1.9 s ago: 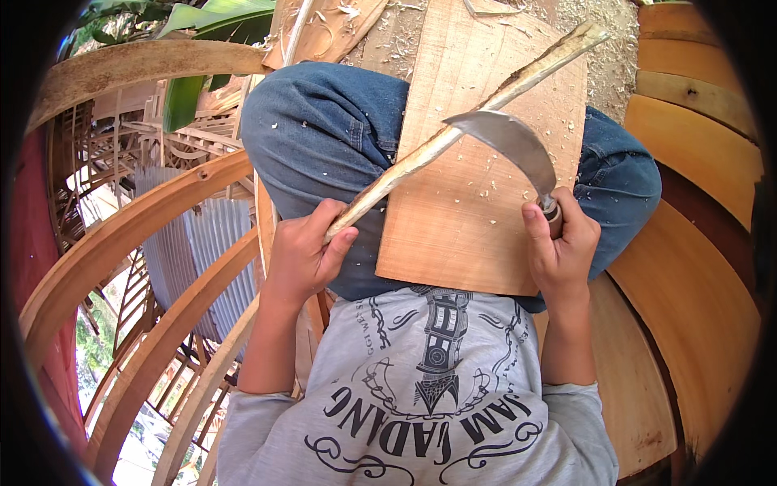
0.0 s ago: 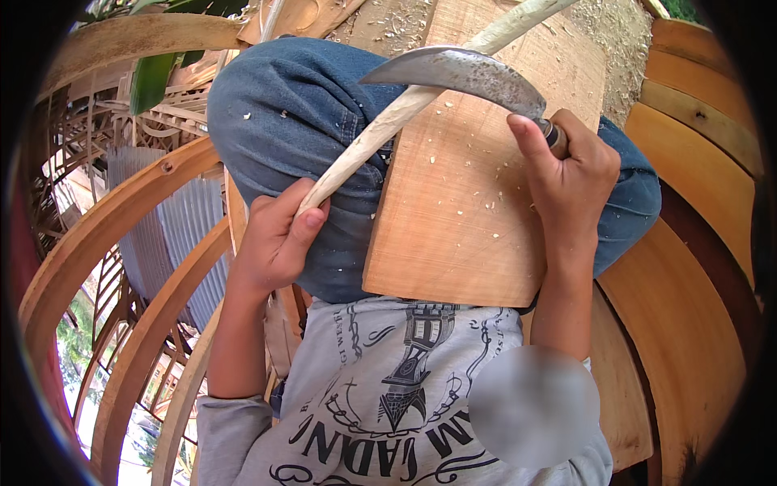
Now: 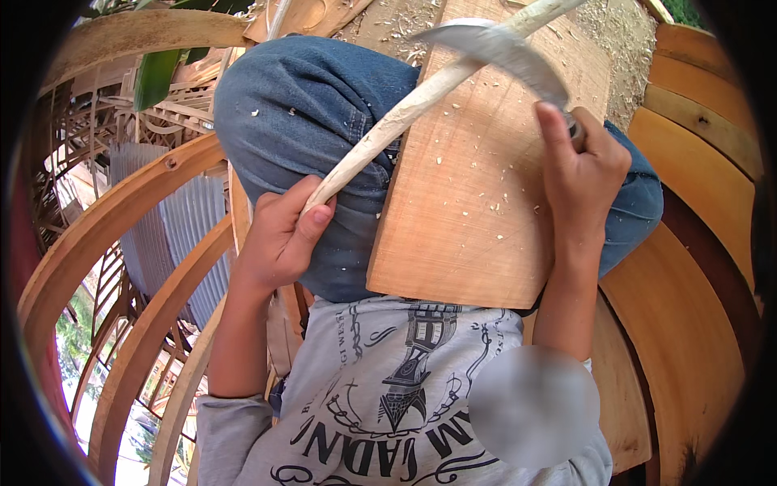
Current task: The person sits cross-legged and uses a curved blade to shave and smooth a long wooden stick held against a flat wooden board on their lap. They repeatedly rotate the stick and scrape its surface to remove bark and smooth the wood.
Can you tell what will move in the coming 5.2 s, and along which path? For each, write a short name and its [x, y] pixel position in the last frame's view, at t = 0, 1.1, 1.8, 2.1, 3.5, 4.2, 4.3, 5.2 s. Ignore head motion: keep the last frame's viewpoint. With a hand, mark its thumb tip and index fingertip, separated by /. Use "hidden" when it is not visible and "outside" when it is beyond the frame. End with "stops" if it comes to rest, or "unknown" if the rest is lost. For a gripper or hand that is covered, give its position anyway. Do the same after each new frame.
long pale wooden stick: [437, 86] [433, 59] [426, 54] [433, 57] [375, 47] [408, 19] [431, 19] [436, 32]
curved sickle knife: [522, 61] [483, 59] [474, 47] [525, 29] [454, 7] outside outside [470, 36]
left hand: [331, 208]/[323, 216] [324, 200]/[323, 220] [322, 195]/[323, 215] [324, 194]/[327, 213] [288, 172]/[306, 213] [302, 172]/[331, 204] [304, 179]/[331, 210] [324, 187]/[335, 207]
right hand: [528, 105]/[574, 152] [500, 107]/[558, 147] [487, 82]/[556, 115] [552, 47]/[596, 96] [471, 22]/[549, 63] outside/[565, 41] outside/[625, 47] [507, 38]/[566, 82]

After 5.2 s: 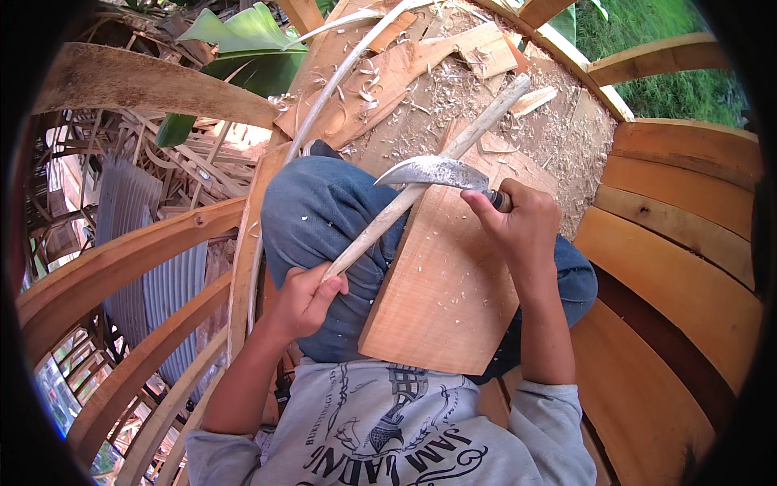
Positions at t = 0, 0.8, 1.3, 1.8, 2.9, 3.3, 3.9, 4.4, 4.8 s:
curved sickle knife: [456, 174] [523, 123] [460, 178] [447, 196] [565, 142] [555, 106] [525, 112] [543, 100] [560, 101]
left hand: [341, 276]/[342, 291] [353, 279]/[343, 280] [356, 276]/[345, 280] [357, 277]/[346, 280] [363, 274]/[351, 275] [364, 274]/[351, 273] [362, 271]/[350, 275] [355, 275]/[342, 285] [336, 263]/[332, 291]
right hand: [482, 181]/[521, 208] [532, 148]/[554, 186] [470, 186]/[518, 203] [463, 211]/[511, 225] [555, 175]/[573, 217] [557, 131]/[570, 175] [530, 134]/[558, 174] [547, 134]/[561, 176] [560, 125]/[559, 169]

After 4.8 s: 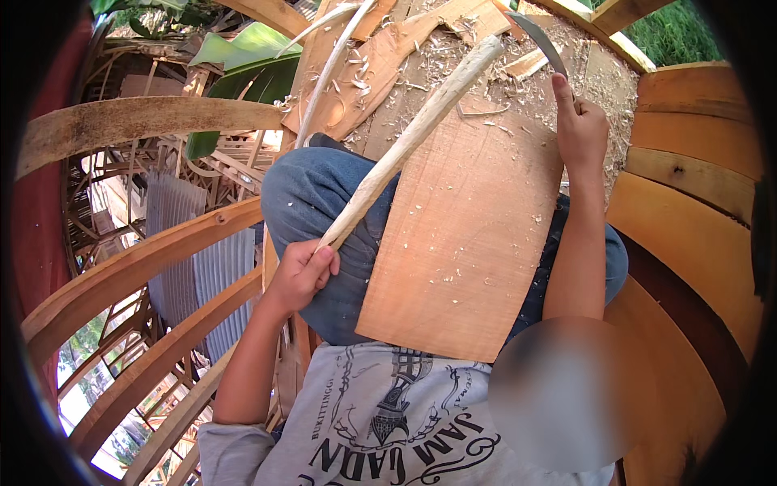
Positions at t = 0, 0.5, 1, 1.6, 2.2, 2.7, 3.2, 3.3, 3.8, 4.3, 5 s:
long pale wooden stick: [410, 139] [383, 156] [356, 122] [595, 69] [591, 62] [610, 95] [578, 64] [579, 74] [587, 102] [584, 77] [604, 170]
curved sickle knife: [549, 51] [536, 45] [551, 65] [524, 136] [533, 125] [564, 114] [525, 126] [527, 130] [552, 109] [534, 128] [617, 104]
left hand: [330, 246]/[332, 273] [331, 228]/[336, 261] [354, 208]/[369, 224] [516, 208]/[505, 193] [540, 198]/[537, 196] [549, 236]/[539, 224] [534, 203]/[521, 193] [528, 209]/[510, 194] [530, 214]/[521, 211] [528, 208]/[507, 186] [528, 280]/[519, 271]
right hand: [553, 77]/[568, 128] [543, 74]/[545, 118] [545, 94]/[548, 134] [532, 147]/[532, 151] [536, 140]/[536, 148] [563, 139]/[561, 143] [532, 146]/[532, 151] [532, 148]/[534, 152] [556, 132]/[554, 135] [546, 145]/[546, 150] [593, 119]/[587, 139]

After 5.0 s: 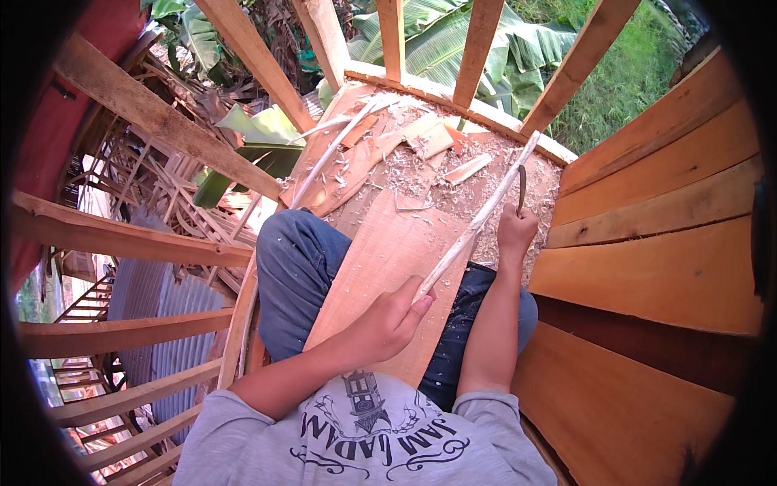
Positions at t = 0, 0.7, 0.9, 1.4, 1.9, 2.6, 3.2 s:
long pale wooden stick: [478, 221] [437, 174] [435, 178] [430, 179] [434, 180] [450, 190] [424, 179]
curved sickle knife: [522, 190] [446, 193] [436, 200] [411, 225] [437, 203] [452, 201] [411, 237]
left hand: [427, 295]/[424, 295] [391, 254]/[395, 255] [388, 256]/[390, 253] [382, 257]/[387, 256] [379, 260]/[383, 262] [385, 275]/[392, 278] [398, 281]/[392, 267]
right hand: [502, 205]/[499, 221] [446, 208]/[451, 219] [431, 218]/[439, 226] [419, 226]/[430, 234] [428, 220]/[434, 230] [448, 215]/[453, 233] [416, 243]/[435, 251]

